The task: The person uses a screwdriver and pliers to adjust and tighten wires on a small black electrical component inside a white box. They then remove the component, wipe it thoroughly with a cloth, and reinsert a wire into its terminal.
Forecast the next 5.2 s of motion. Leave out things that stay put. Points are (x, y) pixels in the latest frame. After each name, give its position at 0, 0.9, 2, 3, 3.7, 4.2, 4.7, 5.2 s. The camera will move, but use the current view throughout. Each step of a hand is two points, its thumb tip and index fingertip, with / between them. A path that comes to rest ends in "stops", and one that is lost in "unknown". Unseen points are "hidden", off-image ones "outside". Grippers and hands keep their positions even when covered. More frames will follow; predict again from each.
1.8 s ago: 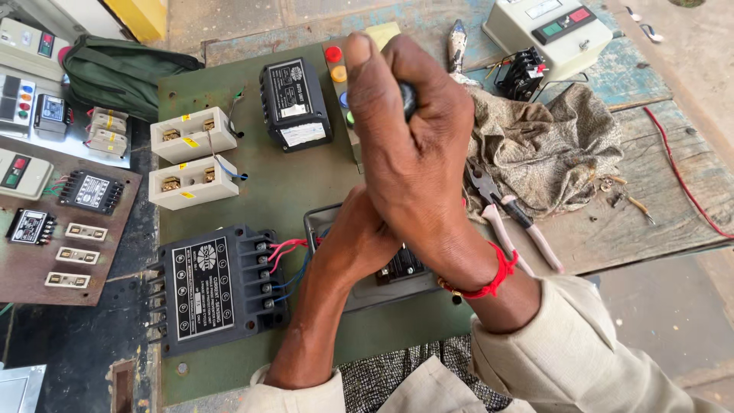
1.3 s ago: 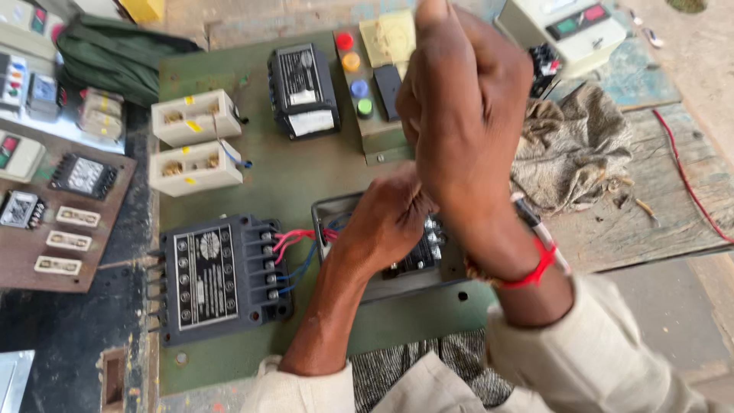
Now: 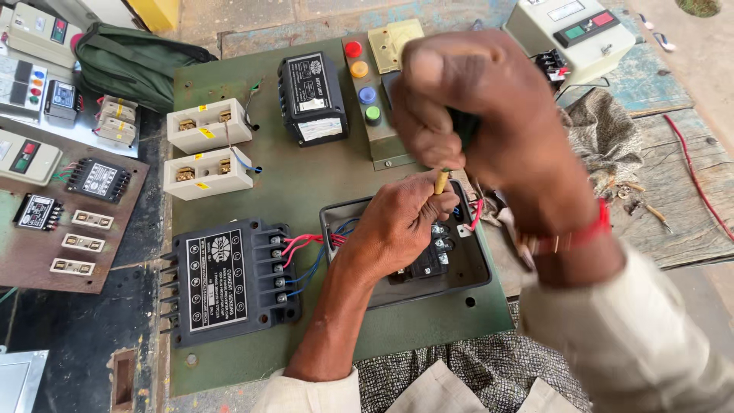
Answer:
green-handled screwdriver: (450, 161) (550, 164) (494, 180) (523, 232) (551, 218) (554, 240) (543, 223) (562, 220)
flat silver metal strip: hidden (421, 200) (401, 213) (449, 205) stops
left hand: (448, 196)/(446, 191) (420, 211)/(431, 186) (389, 214)/(383, 198) (364, 233)/(372, 207) (362, 212)/(355, 208) (360, 214)/(369, 203) (357, 216)/(362, 214) (362, 214)/(356, 215)
right hand: (419, 58)/(456, 129) (496, 175)/(477, 150) (459, 199)/(444, 178) (479, 186)/(481, 174) (500, 200)/(507, 186) (514, 226)/(518, 214) (514, 213)/(517, 203) (491, 209)/(494, 189)

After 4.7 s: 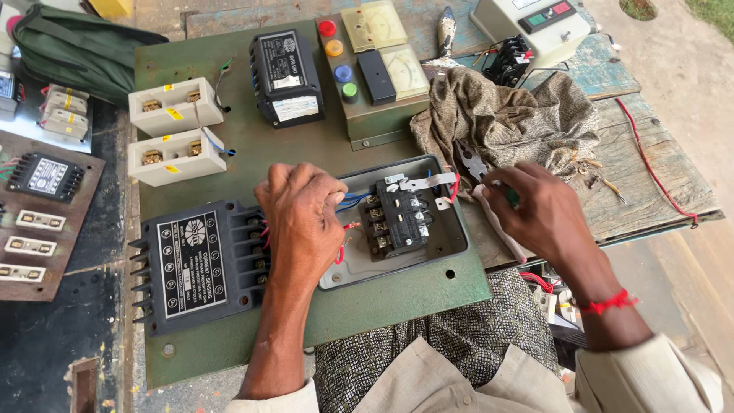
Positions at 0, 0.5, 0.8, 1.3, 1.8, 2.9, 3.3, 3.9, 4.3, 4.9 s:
green-handled screwdriver: (513, 197) (521, 192) (534, 193) stops
flat silver metal strip: (428, 181) (428, 181) (427, 181) (375, 190) (385, 193) (366, 195) (361, 193) (440, 170) (431, 178) (431, 178)
left hand: (339, 196)/(343, 192) (343, 194)/(338, 194) (349, 195)/(344, 192) (356, 195)/(363, 170) (369, 209)/(379, 186) (356, 211)/(357, 187) (339, 200)/(341, 180) (416, 206)/(428, 163) (451, 227)/(454, 184) (458, 231)/(445, 181)
right hand: (486, 192)/(489, 183) (465, 185)/(467, 167) (439, 187)/(445, 175) (473, 179)/(458, 173) (460, 185)/(459, 180) (466, 165)/(461, 176) (461, 183)/(460, 176) (486, 209)/(483, 198) (523, 138)/(520, 135) (503, 70)/(524, 60)

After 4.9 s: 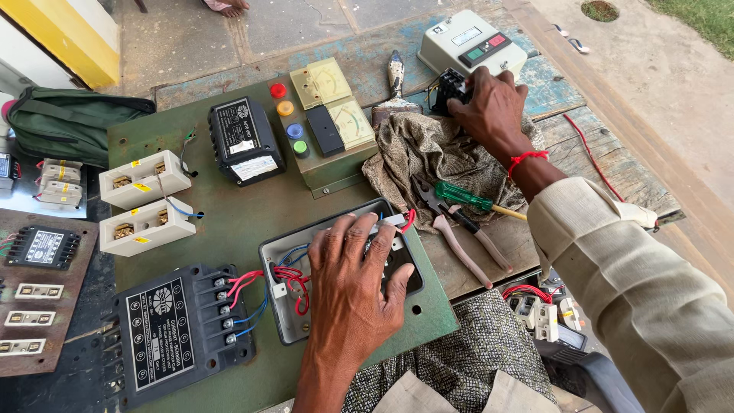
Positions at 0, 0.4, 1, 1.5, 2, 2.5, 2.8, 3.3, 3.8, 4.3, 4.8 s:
small black relay with red button: (454, 92) (472, 130) (434, 247) (427, 258) (424, 266) (442, 278) (491, 307) (455, 360) (456, 333) (463, 328) (455, 317)
pink-handled pliers: (458, 226) (458, 226) (458, 226) (458, 226) (458, 226) (458, 226) (458, 226) (458, 226) (473, 244) (489, 248) (523, 179)
green panel board with mounted electrical parts: (259, 226) (259, 226) (259, 226) (259, 226) (255, 215) (252, 194) (243, 233) stops
left hand: (410, 270)/(390, 224) (390, 308)/(361, 274) (377, 297)/(354, 262) (231, 347)/(181, 349) outside/(124, 405) (91, 382)/(94, 383) outside (487, 362)/(421, 298) (472, 345)/(432, 285) (477, 345)/(439, 284) (472, 331)/(428, 276)
right hand: (452, 104)/(470, 92) (477, 161)/(506, 137) (432, 267)/(462, 242) (420, 276)/(447, 254) (414, 281)/(442, 259) (432, 284)/(460, 262) (475, 314)/(514, 285) (461, 383)/(475, 351) (483, 270)/(506, 230) (500, 279)/(505, 238) (529, 212)/(538, 179)

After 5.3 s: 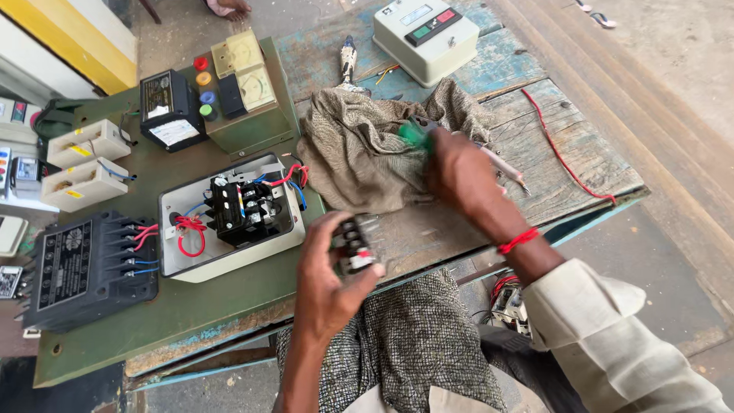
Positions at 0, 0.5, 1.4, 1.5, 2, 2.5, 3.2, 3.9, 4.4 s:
green-handled screwdriver: (442, 149) (417, 154) (433, 183) (424, 185) (442, 170) (407, 217) (388, 222) (393, 200) (419, 185)
small black relay with red button: (354, 245) (360, 226) (359, 223) (358, 220) (370, 216) (372, 220) (366, 212) stops
left hand: (379, 267)/(351, 215) (379, 246)/(356, 196) (373, 243)/(352, 195) (374, 243)/(355, 195) (378, 237)/(373, 186) (382, 243)/(371, 188) (380, 238)/(358, 186) (378, 231)/(367, 182) (362, 233)/(361, 179)
right hand: (430, 157)/(434, 143) (405, 156)/(405, 135) (412, 180)/(408, 154) (412, 184)/(403, 160) (477, 125)/(472, 119) (385, 214)/(400, 191) (377, 207)/(390, 202) (405, 205)/(418, 214) (404, 188)/(421, 188)

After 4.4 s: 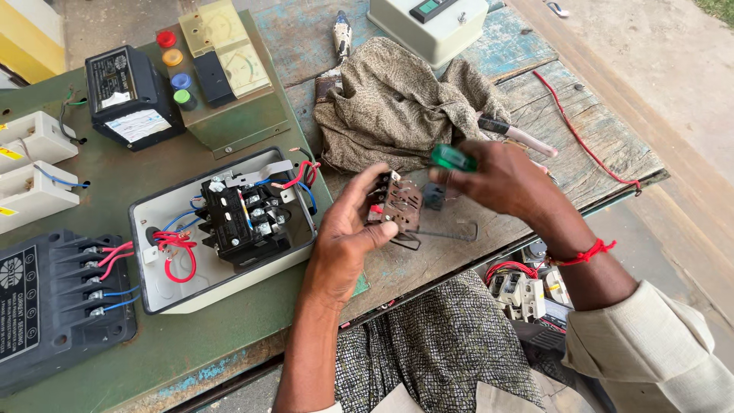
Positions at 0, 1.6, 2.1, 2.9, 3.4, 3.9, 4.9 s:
green-handled screwdriver: (476, 169) (451, 206) stops
small black relay with red button: (397, 202) (386, 216) (383, 217) (394, 209) (398, 238) (386, 320) (390, 375)
grey-brown cloth rag: (404, 109) (431, 45) (410, 12) (672, 51) (501, 315) (473, 377) (451, 386)
left hand: (397, 230)/(385, 165) (376, 199)/(384, 172) (373, 200)/(381, 173) (336, 194)/(376, 159) (322, 228)/(365, 193) (334, 309)/(383, 261) (333, 400)/(384, 323)
right hand: (431, 175)/(445, 174) outside outside (602, 101)/(611, 75) (542, 276)/(572, 232) (450, 391)/(441, 345) outside/(419, 386)

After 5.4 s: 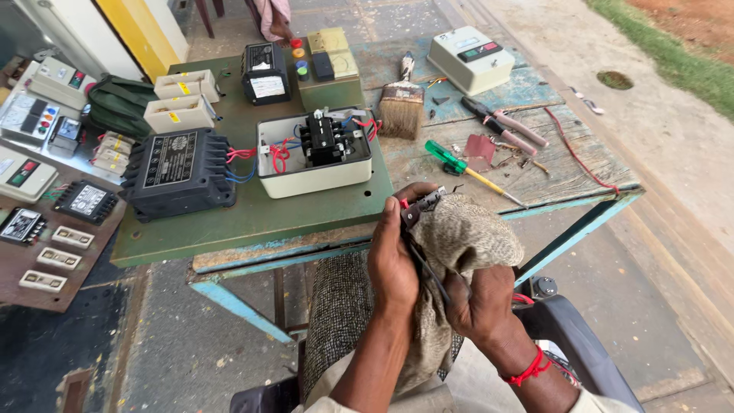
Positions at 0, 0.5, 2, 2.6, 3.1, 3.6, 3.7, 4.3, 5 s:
small black relay with red button: (420, 211) (420, 212) (416, 230) (410, 244) (426, 252) (432, 266) (432, 267) (424, 265) (429, 249)
grey-brown cloth rag: (456, 252) (453, 259) (472, 255) (491, 267) (482, 269) (493, 264) (490, 263) (480, 259) (511, 267)
left hand: (384, 201)/(429, 190) (383, 205)/(426, 195) (379, 211)/(420, 198) (365, 224)/(410, 207) (402, 233)/(433, 213) (427, 234)/(450, 218) (431, 235)/(452, 219) (415, 224)/(446, 216) (412, 223)/(440, 216)
right hand: (449, 278)/(439, 248) (434, 294)/(424, 259) (443, 288)/(451, 278) (524, 239)/(510, 241) (469, 260)/(472, 249) (480, 280)/(474, 256) (473, 286)/(468, 262) (478, 275)/(462, 254) (491, 265)/(485, 232)

